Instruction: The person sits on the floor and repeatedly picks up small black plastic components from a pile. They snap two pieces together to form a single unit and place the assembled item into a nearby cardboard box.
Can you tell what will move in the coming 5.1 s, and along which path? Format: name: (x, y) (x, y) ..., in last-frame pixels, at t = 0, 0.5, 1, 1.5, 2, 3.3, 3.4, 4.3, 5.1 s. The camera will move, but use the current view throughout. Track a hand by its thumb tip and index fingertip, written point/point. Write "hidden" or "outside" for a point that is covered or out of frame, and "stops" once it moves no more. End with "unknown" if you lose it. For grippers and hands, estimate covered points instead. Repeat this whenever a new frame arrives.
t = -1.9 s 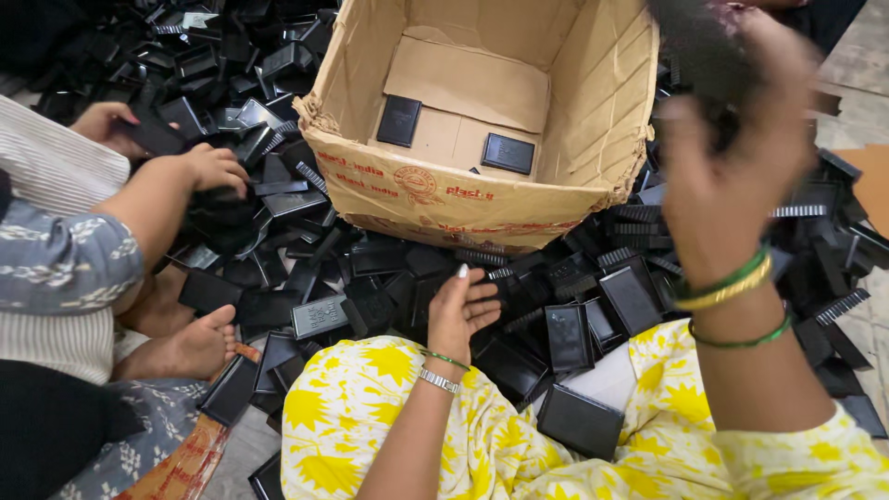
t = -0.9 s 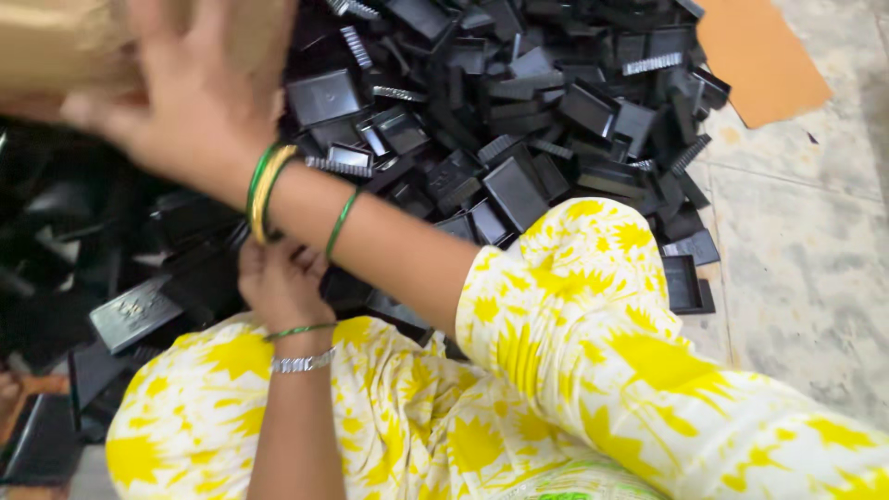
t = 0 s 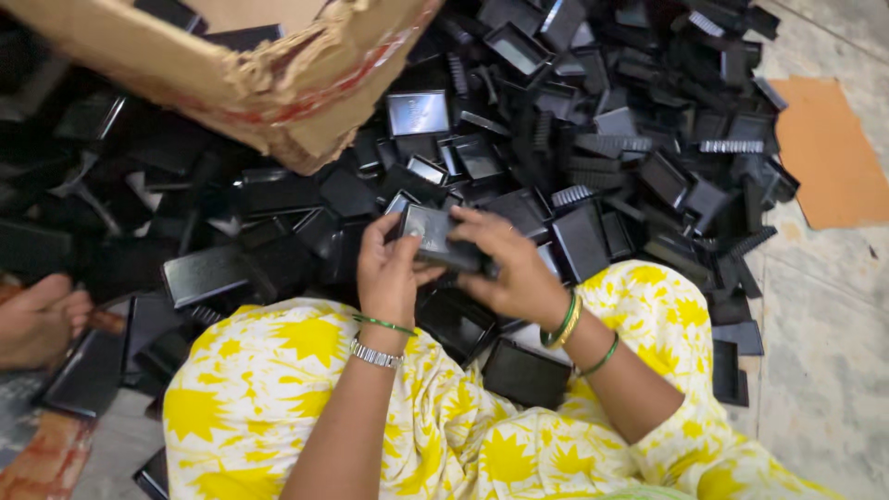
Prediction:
black plastic lid: (439, 236) (397, 216) (407, 209) (435, 233) (446, 221) hidden hidden hidden hidden
ribbed black plastic tray: hidden (410, 126) (475, 136) (488, 211) (484, 211) hidden hidden hidden hidden
black plastic lid: hidden hidden hidden hidden hidden hidden hidden (412, 231) (363, 205)
left hand: (413, 233)/(411, 218) (405, 225)/(385, 209) (417, 217)/(406, 206) (429, 224)/(419, 222) (455, 232)/(421, 191) (341, 215)/(341, 207) (339, 215)/(333, 208) (472, 230)/(468, 231) (382, 207)/(351, 191)
right hand: (467, 279)/(459, 233) (426, 154)/(414, 95) (468, 164)/(478, 130) (474, 248)/(488, 194) (500, 240)/(483, 210) unknown

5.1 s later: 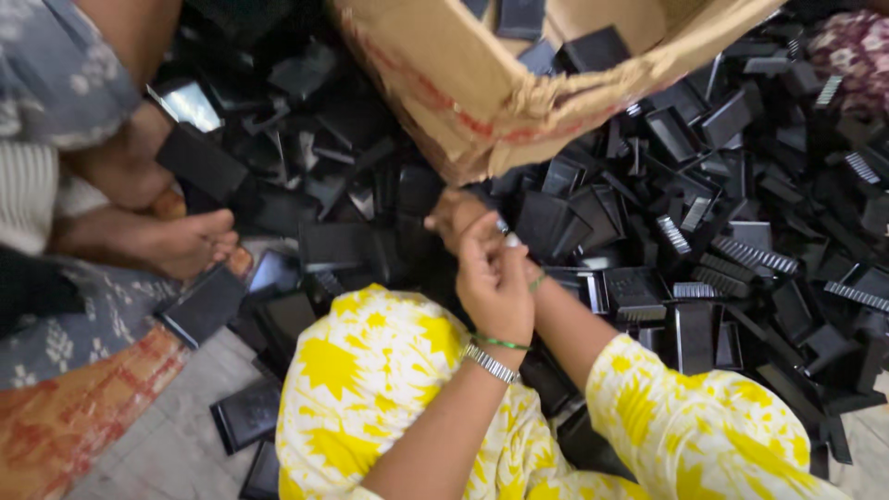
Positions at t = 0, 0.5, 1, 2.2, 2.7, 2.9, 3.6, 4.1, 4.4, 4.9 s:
black plastic lid: (500, 233) (543, 248) (549, 288) hidden hidden hidden hidden hidden hidden hidden
ribbed black plastic tray: hidden hidden hidden hidden (596, 257) (601, 255) (637, 268) (629, 272) (620, 274) (628, 266)
black plastic lid: hidden hidden hidden hidden hidden hidden hidden hidden (342, 122) (386, 183)
left hand: (517, 242)/(495, 217) (527, 254)/(527, 238) (545, 273)/(539, 243) (441, 218)/(430, 201) (577, 268)/(568, 265) (568, 262)/(541, 250) (425, 183)/(393, 169) (374, 154)/(313, 80) (373, 147)/(327, 106) (388, 168)/(367, 142)
right hand: (431, 231)/(433, 224) (590, 278)/(579, 289) (598, 310)/(612, 291) unknown

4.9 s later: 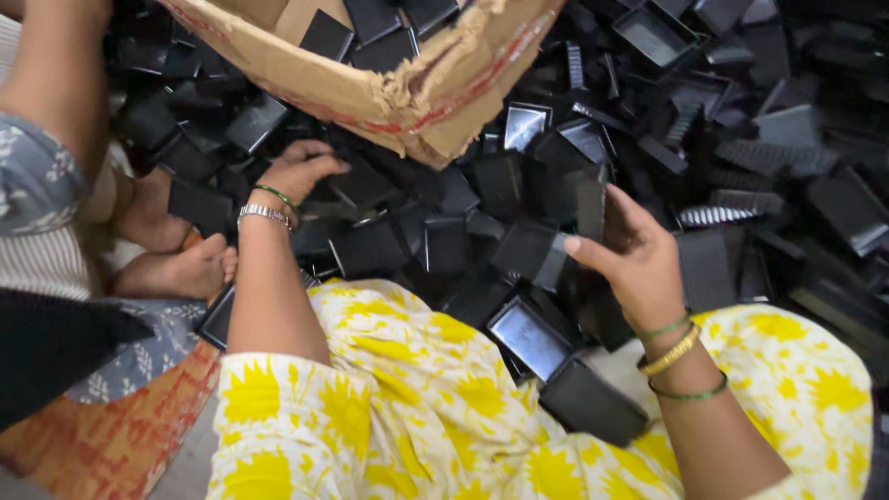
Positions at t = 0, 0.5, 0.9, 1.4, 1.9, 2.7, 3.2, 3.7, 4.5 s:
ribbed black plastic tray: (592, 208) (627, 220) (619, 219) (548, 246) (522, 278) hidden hidden hidden hidden
black plastic lid: (358, 181) (518, 231) (527, 222) (494, 254) (506, 287) hidden hidden hidden hidden
black plastic lid: hidden hidden hidden hidden hidden hidden (521, 223) (522, 255) (509, 244)
ribbed black plastic tray: hidden hidden hidden hidden hidden hidden (555, 231) (550, 253) (556, 242)
left hand: (350, 168)/(334, 148) (483, 258)/(476, 218) (519, 220)/(491, 200) (505, 277)/(473, 212) (521, 317)/(494, 241) (439, 194)/(448, 199) (521, 196)/(522, 196) (540, 268)/(522, 233) (517, 248)/(501, 197)
right hand: (573, 246)/(597, 186) (603, 256)/(621, 203) (608, 261)/(614, 216) (566, 284)/(552, 240) (545, 304)/(531, 264) unknown

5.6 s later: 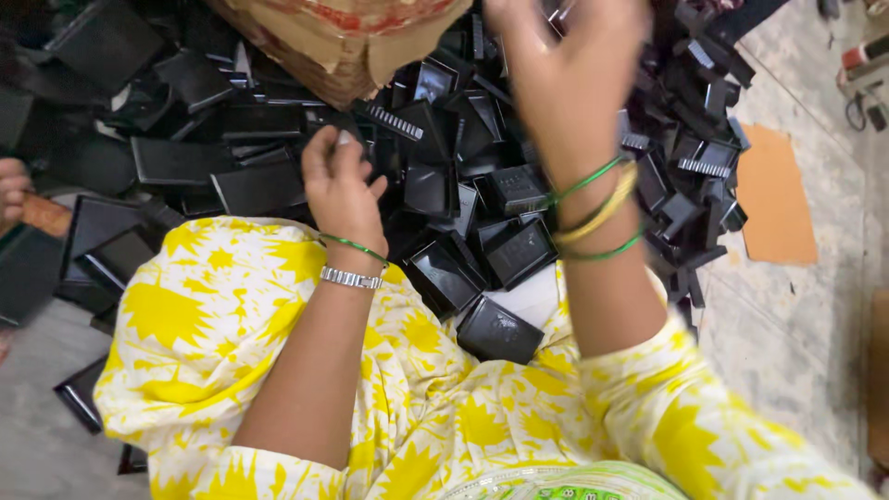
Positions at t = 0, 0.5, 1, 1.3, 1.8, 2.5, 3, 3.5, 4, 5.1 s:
black plastic lid: hidden (435, 193) (402, 164) (433, 174) (451, 192) (465, 197) (459, 190) (469, 166) hidden hidden
ribbed black plastic tray: hidden hidden (472, 180) (460, 167) (468, 208) (478, 176) (470, 183) (477, 159) hidden hidden
left hand: (349, 143)/(339, 133) (388, 147)/(403, 156) (370, 128)/(368, 108) (435, 157)/(414, 129) (451, 174)/(455, 154) (469, 193)/(447, 140) (465, 192)/(441, 143) (415, 149)/(412, 114) (268, 148)/(253, 143) (283, 140)/(270, 113)
right hand: (524, 11)/(531, 0) (460, 191)/(460, 185) (460, 194)/(469, 186) (474, 199)/(481, 168) (483, 203)/(466, 185) (499, 201)/(486, 165) (467, 220)/(471, 172) (498, 204)/(518, 133) (387, 113)/(371, 87) (406, 153)/(419, 131)

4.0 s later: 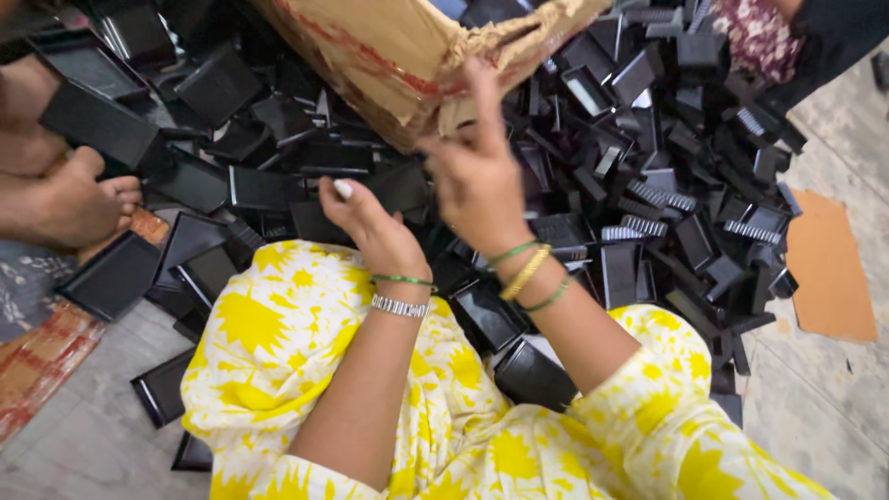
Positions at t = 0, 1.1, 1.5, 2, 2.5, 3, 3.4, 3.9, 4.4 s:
black plastic lid: hidden (390, 187) (454, 203) (510, 240) (514, 232) hidden hidden hidden hidden
ribbed black plastic tray: hidden (458, 175) (505, 199) (523, 223) (525, 226) hidden hidden hidden hidden
black plastic lid: hidden hidden hidden hidden hidden hidden (418, 182) (441, 203) (485, 218)
ribbed black plastic tray: hidden hidden hidden hidden hidden hidden hidden (505, 176) (515, 209)
left hand: (342, 187)/(326, 179) (356, 181)/(344, 155) (454, 197)/(434, 173) (517, 236)/(495, 189) (484, 203)/(490, 190) (339, 178)/(318, 164) (413, 196)/(394, 159) (423, 177)/(423, 168) (489, 207)/(471, 170)
right hand: (452, 165)/(442, 144) (455, 195)/(469, 176) (533, 197)/(532, 179) (543, 242)/(527, 213) (519, 254)/(519, 211) (520, 77)/(530, 66) (430, 217)/(437, 184) (490, 190)/(512, 187) (515, 235)/(530, 217)

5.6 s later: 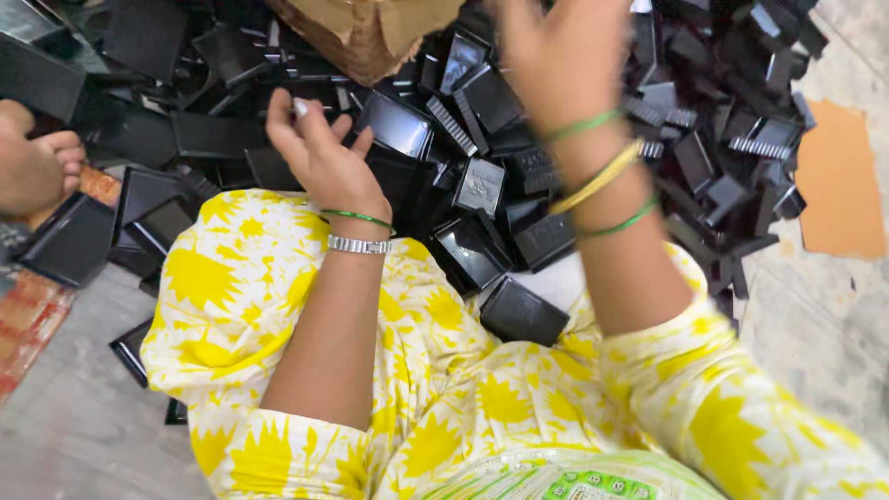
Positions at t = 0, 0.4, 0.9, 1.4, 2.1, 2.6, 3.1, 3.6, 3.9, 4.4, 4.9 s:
black plastic lid: (394, 125) (388, 116) (359, 109) (328, 122) (487, 157) (459, 151) hidden hidden hidden hidden hidden
ribbed black plastic tray: hidden hidden hidden (407, 181) (507, 149) (476, 153) hidden hidden hidden hidden hidden
black plastic lid: hidden hidden hidden hidden hidden hidden hidden hidden hidden (482, 133) (418, 162)
left hand: (304, 106)/(286, 91) (328, 112)/(297, 102) (351, 96)/(381, 103) (289, 112)/(266, 96) (491, 155)/(472, 110) (479, 130)/(478, 116) (368, 110)/(354, 94) (395, 119)/(296, 88) (380, 112)/(296, 79) (394, 127)/(358, 99) (374, 122)/(409, 132)
right hand: (525, 0)/outside (403, 158)/(418, 99) (419, 114)/(398, 105) (428, 195)/(425, 179) (525, 180)/(512, 149) (478, 201)/(484, 134) outside (303, 135)/(290, 118) (330, 162)/(316, 142) (490, 136)/(495, 105) (495, 103)/(528, 84)

